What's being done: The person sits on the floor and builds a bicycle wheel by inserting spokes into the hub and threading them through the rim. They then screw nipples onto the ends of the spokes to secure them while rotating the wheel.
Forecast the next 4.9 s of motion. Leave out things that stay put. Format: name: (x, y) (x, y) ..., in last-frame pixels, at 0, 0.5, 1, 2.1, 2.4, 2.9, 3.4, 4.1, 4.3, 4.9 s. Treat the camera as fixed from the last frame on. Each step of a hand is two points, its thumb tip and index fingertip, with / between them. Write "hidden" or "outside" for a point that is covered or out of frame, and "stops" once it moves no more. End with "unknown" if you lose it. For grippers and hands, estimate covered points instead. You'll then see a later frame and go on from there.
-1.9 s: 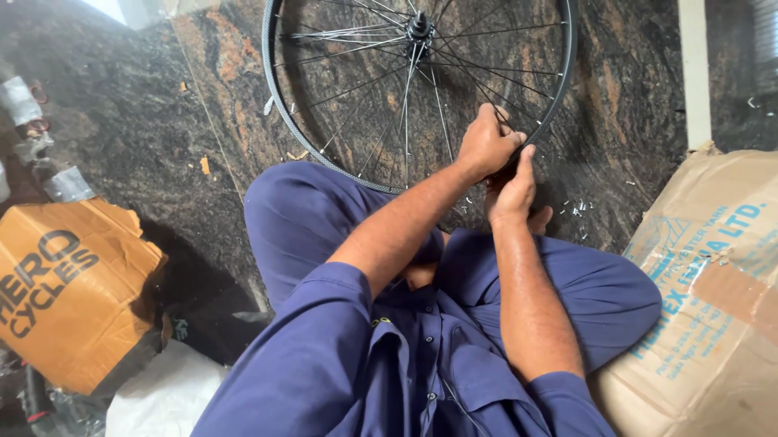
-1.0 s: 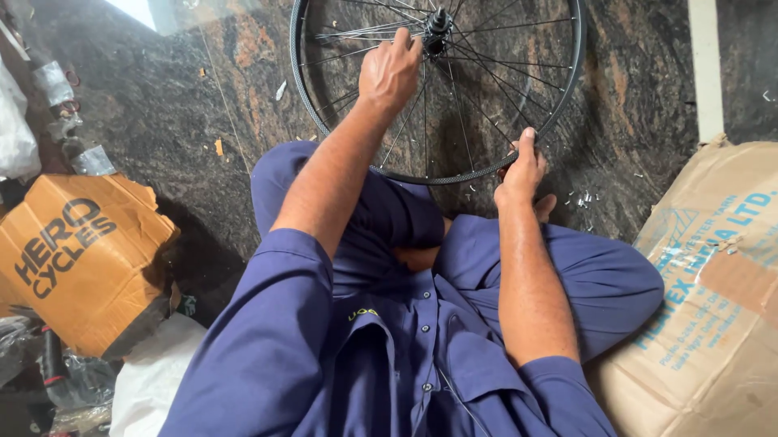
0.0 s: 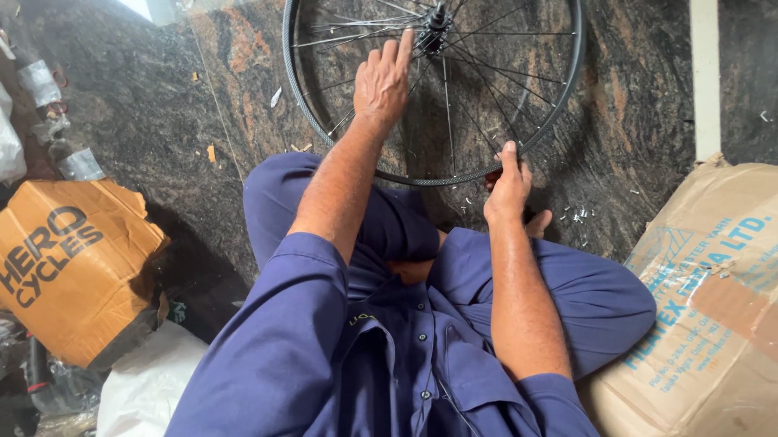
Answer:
black spoked bicycle wheel: (434, 30) (442, 29) (439, 26) (430, 51) (429, 52) (427, 50) (430, 59) (424, 65) (420, 66) (386, 53)
thin metal spoke: hidden hidden hidden (445, 74) (452, 78) (448, 72) (431, 81) (443, 106) (446, 108) (435, 92)
left hand: (388, 69)/(403, 25) (408, 40)/(410, 35) (418, 31)/(409, 22) (471, 112)/(462, 108) (476, 105)/(474, 108) (471, 91)/(473, 90) (436, 117)/(427, 123) (465, 141)/(451, 131) (467, 163)/(458, 154) (469, 132)/(460, 124)
right hand: (514, 144)/(500, 152) (516, 144)/(503, 157) (510, 146)/(500, 157) (504, 149)/(496, 157) (505, 148)/(502, 157) (508, 145)/(491, 156) (505, 144)/(491, 159) (497, 147)/(486, 160) (495, 146)/(487, 165) (514, 143)/(515, 134)

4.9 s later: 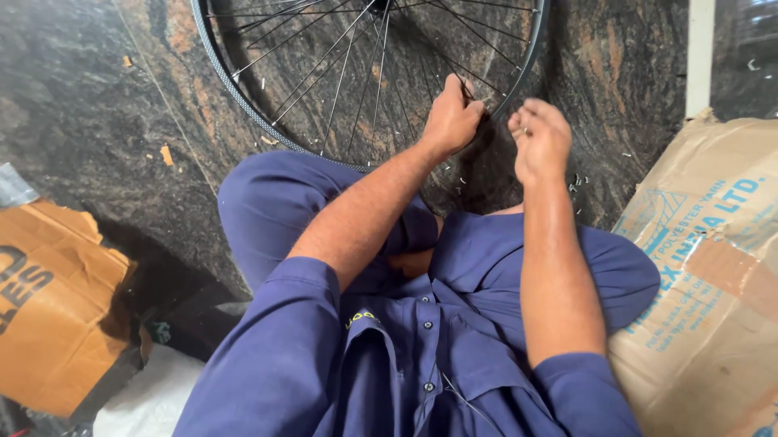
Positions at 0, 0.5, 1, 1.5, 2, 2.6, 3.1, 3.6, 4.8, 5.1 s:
black spoked bicycle wheel: (374, 15) (365, 14) (363, 27) (364, 29) (365, 27) (353, 15) (355, 17) (350, 20) (349, 18) (360, 19)
left hand: (477, 103)/(465, 94) (475, 94)/(461, 80) (472, 93)/(459, 82) (472, 95)/(459, 83) (473, 94)/(462, 84) (471, 105)/(478, 95) (469, 104)/(486, 80) (466, 99)/(480, 81) (470, 96)/(487, 84) (455, 49)/(450, 28)
right hand: (528, 111)/(528, 100) (503, 119)/(507, 118) (493, 122)/(503, 115) (490, 119)/(506, 113) (491, 118)/(495, 106) (483, 119)/(485, 110) (493, 125)/(491, 102) (492, 118)/(491, 103) (486, 110)/(480, 104) (488, 110)/(484, 107)

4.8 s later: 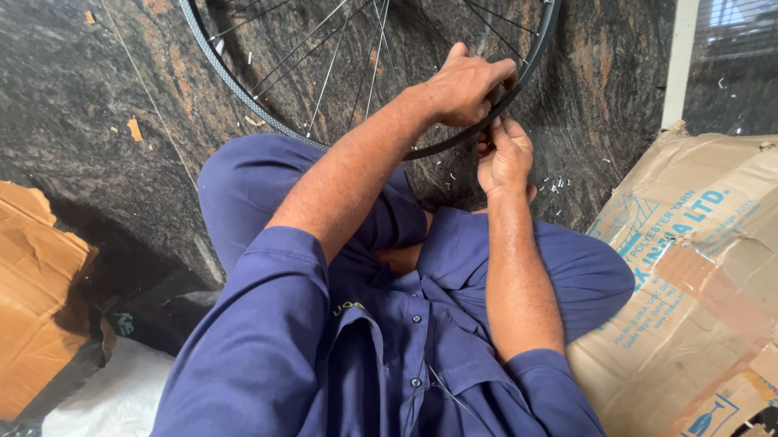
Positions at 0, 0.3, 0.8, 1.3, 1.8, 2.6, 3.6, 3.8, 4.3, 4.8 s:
black spoked bicycle wheel: (372, 7) (381, 9) (390, 7) (394, 8) (397, 14) outside outside outside outside outside
left hand: (484, 103)/(502, 92) (476, 54)/(474, 32) (449, 90)/(433, 80) (479, 100)/(468, 91) (484, 100)/(473, 89) (485, 108)/(469, 87) (487, 107)/(462, 91) (491, 93)/(499, 80) (490, 117)/(500, 107) (484, 120)/(500, 106)
right hand: (497, 117)/(491, 111) (498, 118)/(494, 114) (502, 115)/(499, 110) (503, 135)/(505, 129) (488, 130)/(491, 121) (483, 128)/(489, 122) (504, 123)/(500, 118) (496, 127)/(510, 113) stops

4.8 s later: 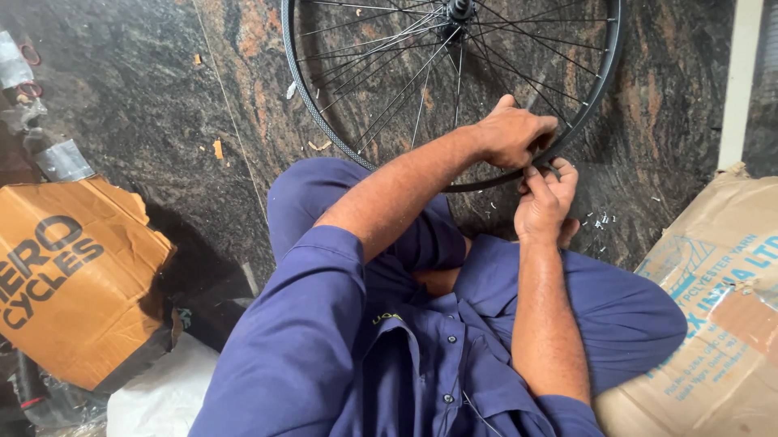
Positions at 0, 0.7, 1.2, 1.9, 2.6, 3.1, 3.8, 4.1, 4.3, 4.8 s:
black spoked bicycle wheel: (452, 24) (451, 26) (453, 33) (469, 40) (471, 42) (472, 39) (455, 52) (453, 57) (444, 55) (436, 56)
thin metal spoke: hidden hidden hidden hidden (429, 46) (475, 79) (486, 119) (485, 110) (484, 100) (480, 96)
left hand: (525, 159)/(540, 146) (532, 156)/(543, 149) (525, 131)/(540, 116) (439, 83)/(442, 72) (434, 66)/(435, 68) (481, 106)/(480, 107) (507, 164)/(495, 160) (513, 159)/(501, 152) (513, 146)/(501, 137) (513, 143)/(497, 133)
right hand: (532, 170)/(553, 158) (533, 170)/(553, 159) (538, 169)/(552, 158) (553, 166)/(564, 161) (552, 166)/(565, 161) (552, 164)/(564, 159) (545, 162)/(560, 156) (559, 166)/(556, 161) (521, 201)/(517, 188) (524, 192)/(522, 185)

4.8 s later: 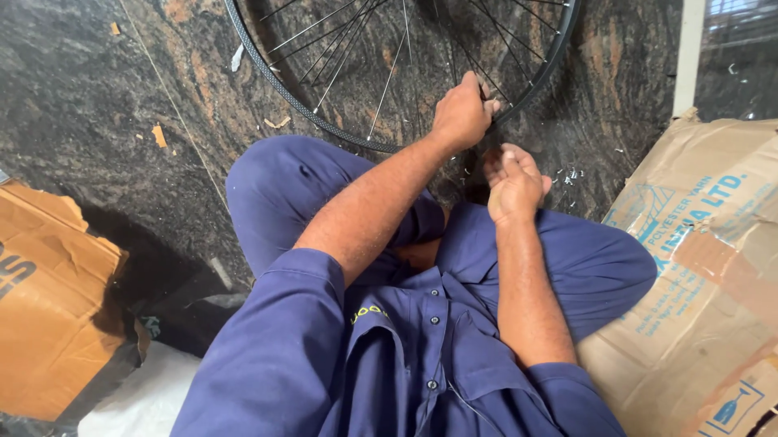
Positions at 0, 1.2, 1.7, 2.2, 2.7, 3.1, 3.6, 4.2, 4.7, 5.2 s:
left hand: (495, 103)/(478, 92) (496, 112)/(481, 96) (496, 111)/(481, 98) (495, 109)/(480, 97) (496, 109)/(480, 99) (496, 109)/(482, 98) (498, 116)/(484, 95) (501, 118)/(485, 90) (503, 116)/(486, 89) (507, 111)/(477, 94)
right hand: (509, 154)/(506, 147) (507, 144)/(511, 136) (500, 140)/(500, 133) (502, 143)/(502, 136) (502, 139)/(503, 132) (501, 139)/(505, 131) (501, 137)/(505, 129) stops

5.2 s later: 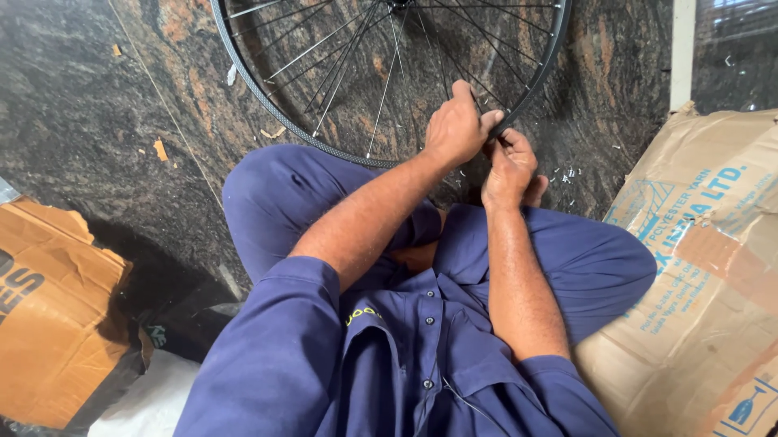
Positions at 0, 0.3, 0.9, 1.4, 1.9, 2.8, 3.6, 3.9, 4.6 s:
black spoked bicycle wheel: (393, 12) (386, 13) (389, 21) (388, 18) (403, 9) outside (390, 15) (395, 15) (395, 25)
left hand: (496, 115)/(466, 99) (480, 87)/(477, 83) (489, 120)/(483, 117) (487, 67)/(478, 36) (472, 68)/(454, 67) (496, 91)/(481, 88) (499, 96)/(484, 88) (499, 96)/(484, 85) (498, 98)/(484, 92)
right hand: (494, 136)/(497, 127) (487, 137)/(489, 125) (490, 139)/(496, 128) (492, 128)/(503, 120) (523, 108)/(534, 99) (612, 132)/(637, 131) (531, 115)/(531, 108) (511, 132)/(520, 124) (506, 129)/(521, 122)

